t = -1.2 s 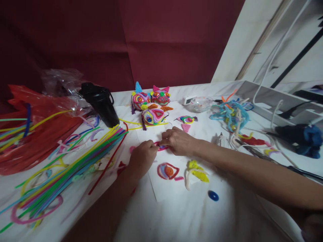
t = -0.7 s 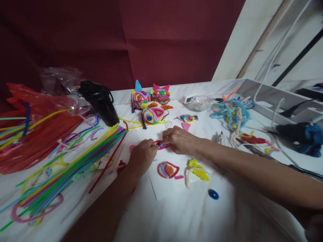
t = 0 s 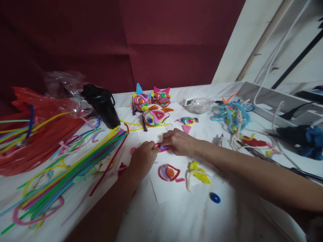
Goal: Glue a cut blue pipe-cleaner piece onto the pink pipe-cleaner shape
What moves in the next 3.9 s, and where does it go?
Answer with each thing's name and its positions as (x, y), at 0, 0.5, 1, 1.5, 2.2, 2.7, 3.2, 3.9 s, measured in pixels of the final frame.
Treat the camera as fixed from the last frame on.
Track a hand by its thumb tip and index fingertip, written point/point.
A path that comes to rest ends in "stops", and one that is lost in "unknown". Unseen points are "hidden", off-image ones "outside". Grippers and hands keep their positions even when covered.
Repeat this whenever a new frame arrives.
pink figure-eight pipe-cleaner shape: (163, 147) (163, 147) (163, 148) (163, 148) (163, 148) (164, 147) (164, 146) (170, 145)
left hand: (154, 151)/(154, 156) (154, 150)/(155, 152) (153, 150)/(154, 155) (154, 150)/(155, 155) (155, 151)/(156, 155) (155, 150)/(158, 153) (150, 144)/(154, 145) (141, 134)/(142, 137)
right hand: (169, 148)/(160, 149) (168, 148)/(162, 149) (168, 148)/(161, 149) (167, 148)/(161, 149) (165, 148)/(161, 149) (169, 145)/(161, 147) (171, 143)/(162, 144) (251, 189)/(243, 194)

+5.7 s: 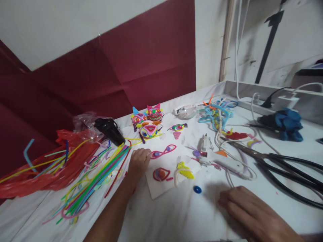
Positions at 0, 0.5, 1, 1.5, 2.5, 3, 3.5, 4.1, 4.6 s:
left hand: (149, 154)/(151, 154) (136, 152)/(139, 152) (130, 155)/(136, 150) (133, 153)/(137, 151) (132, 156)/(138, 153) (134, 156)/(139, 155) (135, 156)/(141, 155) stops
right hand: (239, 213)/(219, 205) (235, 184)/(223, 186) (205, 153)/(203, 159) (199, 141)/(195, 145) (188, 139)/(191, 139) (187, 139)/(189, 139) (185, 141)/(188, 139) (187, 139)/(189, 137) (184, 137)/(187, 136)

